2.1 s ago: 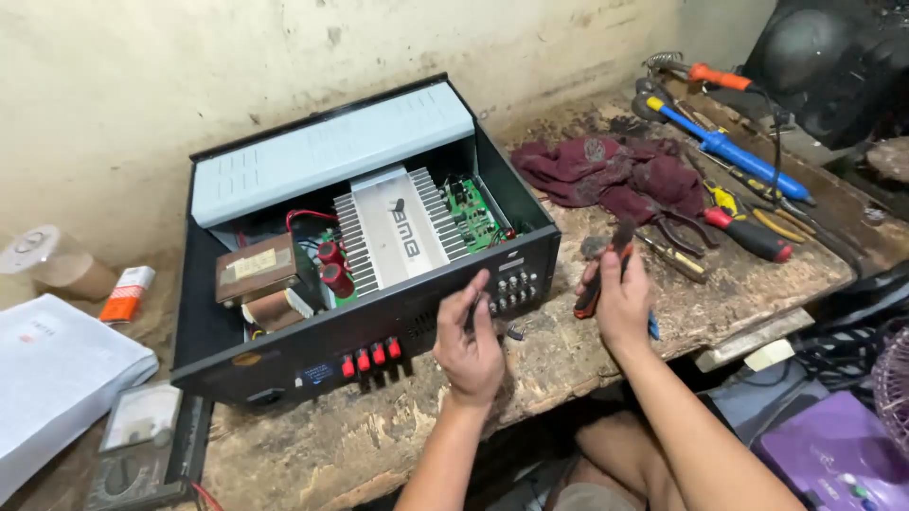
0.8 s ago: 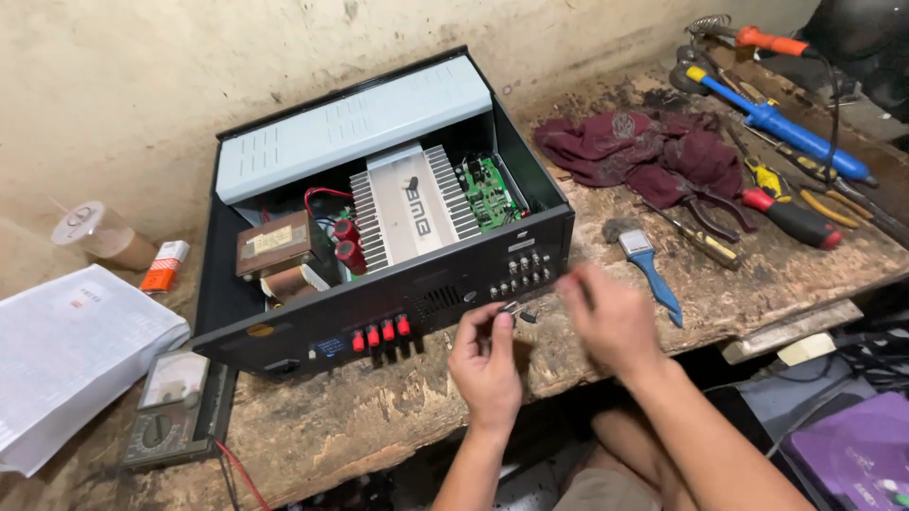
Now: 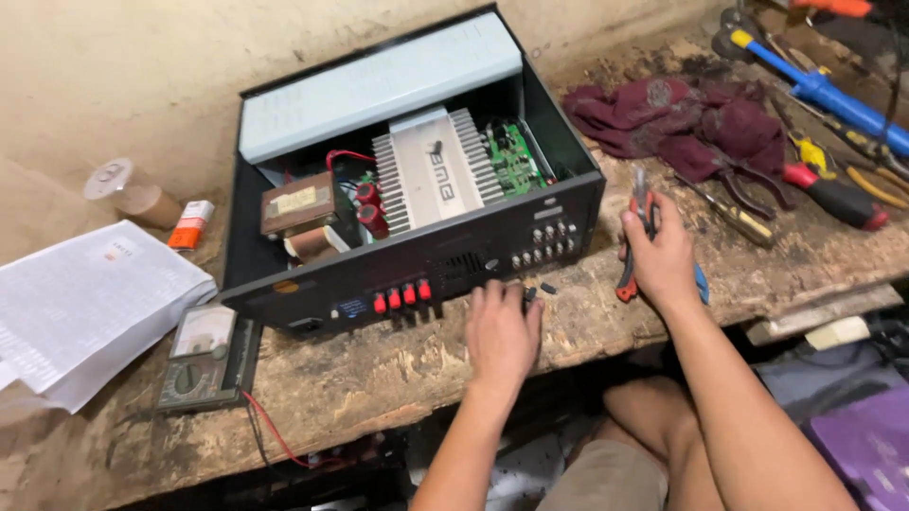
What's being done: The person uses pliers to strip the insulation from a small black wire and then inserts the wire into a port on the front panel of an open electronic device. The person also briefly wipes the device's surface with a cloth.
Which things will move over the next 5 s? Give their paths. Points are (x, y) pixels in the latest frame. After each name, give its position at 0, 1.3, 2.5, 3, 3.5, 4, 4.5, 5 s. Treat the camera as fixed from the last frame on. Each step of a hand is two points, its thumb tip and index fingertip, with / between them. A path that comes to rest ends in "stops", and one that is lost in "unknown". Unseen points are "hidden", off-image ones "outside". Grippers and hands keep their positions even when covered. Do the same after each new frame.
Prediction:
red and black utility knife: (638, 238) (672, 196) outside outside (392, 0) (393, 3) (394, 5) outside
small black capacitor: (436, 148) hidden (380, 11) (378, 13) (379, 18) (376, 16) (376, 19) (378, 11)
left hand: (542, 307)/(522, 294) (412, 122)/(407, 129) (379, 10)/(384, 8) (378, 15)/(384, 9) (376, 13)/(383, 9) (372, 10)/(379, 8) (378, 13)/(382, 8) (377, 8)/outside
right hand: (629, 215)/(646, 193) (679, 169)/(687, 168) (390, 8)/(391, 1) (393, 8)/(397, 12) (393, 8)/(404, 25) (394, 13)/(404, 26) (393, 14)/(408, 28) outside

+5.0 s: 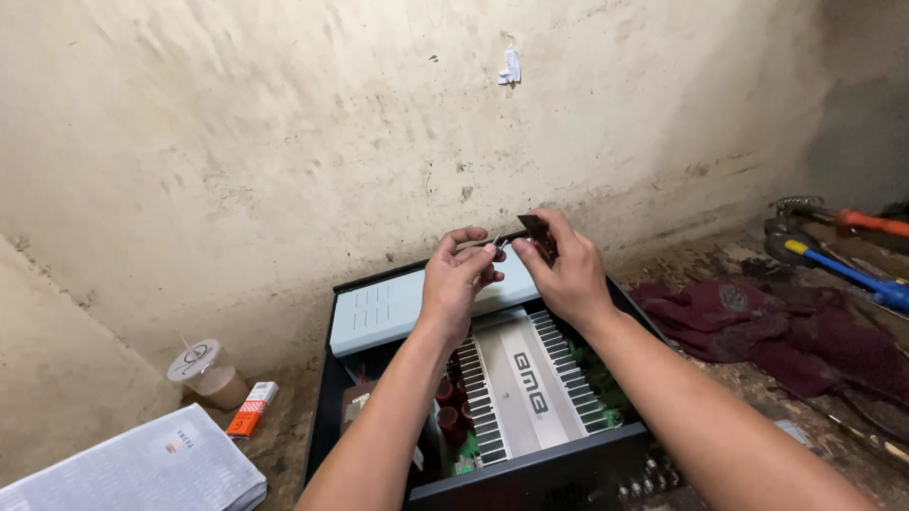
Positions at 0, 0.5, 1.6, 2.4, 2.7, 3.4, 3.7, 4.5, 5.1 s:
red and black utility knife: (538, 234) (527, 242) (514, 238) (512, 241) (507, 245) (507, 243) (506, 246) (517, 243) (509, 250)
left hand: (492, 247)/(487, 234) (504, 252)/(507, 254) (487, 240)/(485, 234) (492, 244)/(493, 241) (489, 245)/(487, 237) stops
right hand: (520, 240)/(528, 222) (509, 250)/(508, 249) (516, 249)/(514, 249) (516, 249)/(513, 251) (509, 256)/(512, 262) (513, 254)/(514, 252) (511, 255)/(512, 256) (516, 255)/(525, 243) (507, 262)/(515, 249)

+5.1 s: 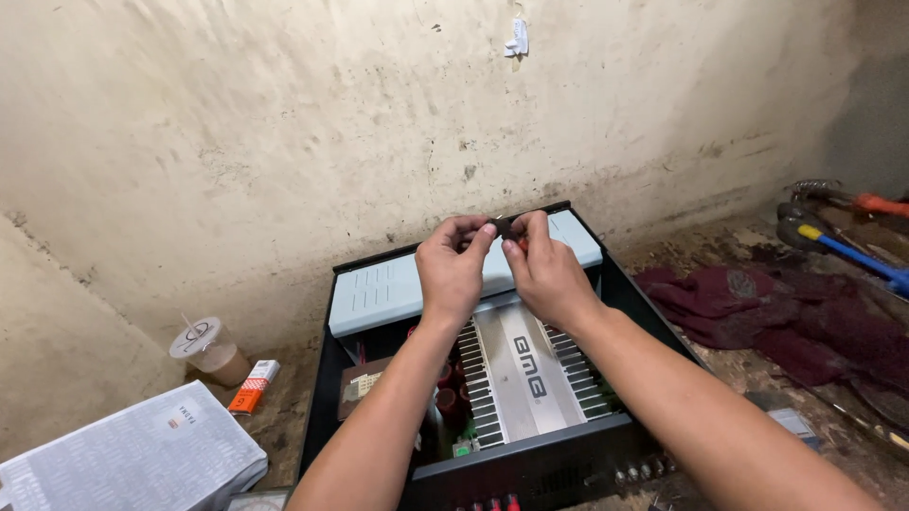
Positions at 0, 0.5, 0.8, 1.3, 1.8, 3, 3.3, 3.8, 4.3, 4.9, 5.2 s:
red and black utility knife: (510, 231) (510, 233) (539, 210) (508, 229) (511, 229) (520, 225) (509, 237) (502, 234) (544, 211) (508, 232) (536, 216)
right hand: (508, 244)/(517, 231) (507, 245)/(517, 232) (537, 223)/(546, 213) (510, 243)/(517, 232) (511, 243)/(520, 229) (516, 233)/(520, 225) (509, 247)/(516, 256) (505, 246)/(515, 250) (540, 223)/(552, 232) (511, 245)/(521, 253) (536, 228)/(548, 235)

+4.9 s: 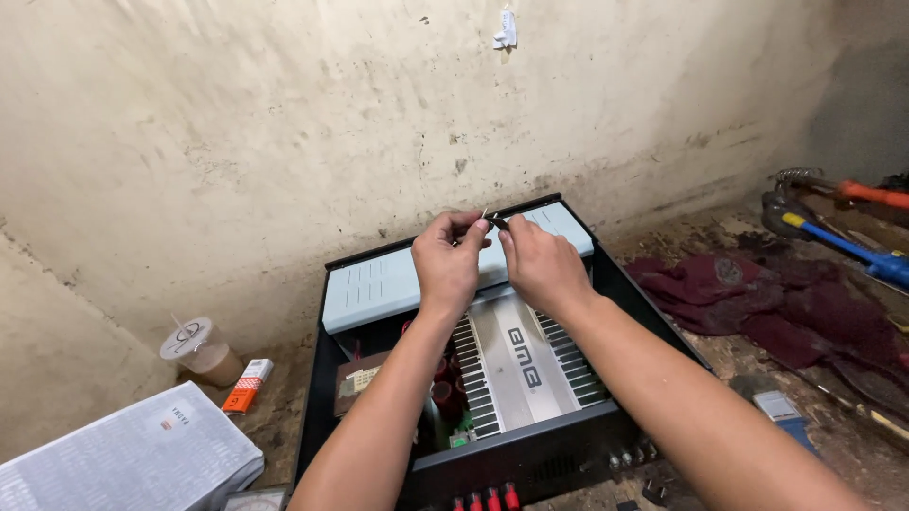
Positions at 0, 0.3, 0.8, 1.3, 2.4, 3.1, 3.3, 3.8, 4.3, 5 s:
red and black utility knife: (500, 223) (528, 207) (524, 215) (501, 227) (509, 225) (507, 222) (513, 224) (523, 224) (524, 221) (506, 229)
small black capacitor: (483, 224) (486, 229) (500, 238) (486, 233) (490, 239) (484, 231) (486, 233) (497, 238) (496, 233) (489, 228)
left hand: (483, 222)/(479, 213) (483, 227)/(481, 216) (496, 232)/(497, 225) (481, 227)/(482, 221) (488, 234)/(484, 224) (482, 228)/(479, 220) (482, 230)/(482, 221) (498, 240)/(499, 232) (494, 233)/(490, 225) (491, 229)/(483, 221)
right hand: (503, 236)/(513, 244) (528, 218)/(540, 226) (527, 227)/(534, 236) (506, 236)/(511, 243) (513, 231)/(522, 245) (514, 231)/(520, 237) (514, 235)/(527, 244) (512, 232)/(522, 233) (510, 229)/(511, 228) (506, 242)/(512, 230)

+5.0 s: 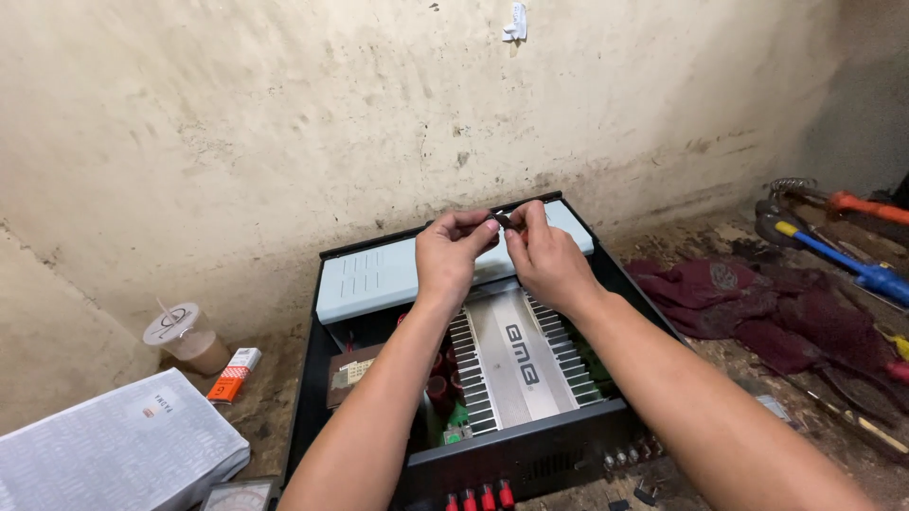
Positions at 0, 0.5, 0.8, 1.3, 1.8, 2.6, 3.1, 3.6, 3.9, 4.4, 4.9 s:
red and black utility knife: (510, 223) (516, 211) (510, 221) (534, 206) (521, 210) (539, 202) (518, 216) (527, 207) (524, 214) stops
left hand: (494, 222)/(485, 214) (491, 222)/(483, 211) (491, 225)/(488, 216) (505, 221)/(506, 221) (497, 221)/(493, 211) (491, 213)/(485, 204) (489, 210)/(482, 203) (494, 215)/(486, 197) (504, 221)/(496, 208) (500, 223)/(497, 213) (503, 224)/(499, 217)
right hand: (509, 235)/(515, 224) (519, 222)/(523, 211) (511, 230)/(513, 224) (533, 214)/(537, 212) (522, 221)/(526, 214) (538, 209)/(546, 203) (516, 225)/(523, 216) (528, 215)/(534, 208) (522, 220)/(525, 216) (520, 225)/(523, 227) (521, 225)/(525, 225)

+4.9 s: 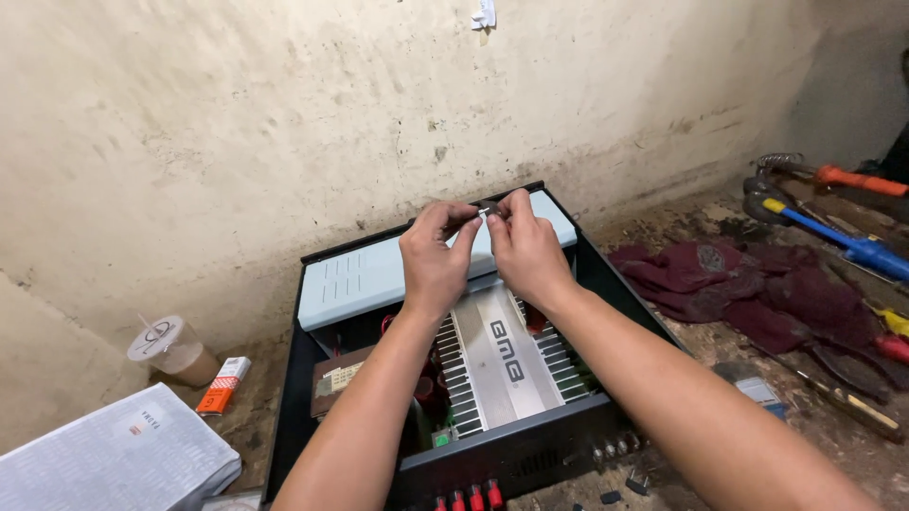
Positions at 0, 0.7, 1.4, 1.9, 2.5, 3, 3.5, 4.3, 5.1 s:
red and black utility knife: (497, 212) (521, 225) (498, 196) (485, 204) (486, 204) (491, 205) (482, 212) (491, 206) (506, 201)
right hand: (497, 218)/(501, 218) (497, 204)/(494, 209) (504, 201)/(497, 195) (489, 211)/(486, 204) (493, 211)/(490, 208) (493, 214)/(493, 210) (489, 218)/(482, 225) (494, 215)/(499, 209) (507, 211)/(515, 205)

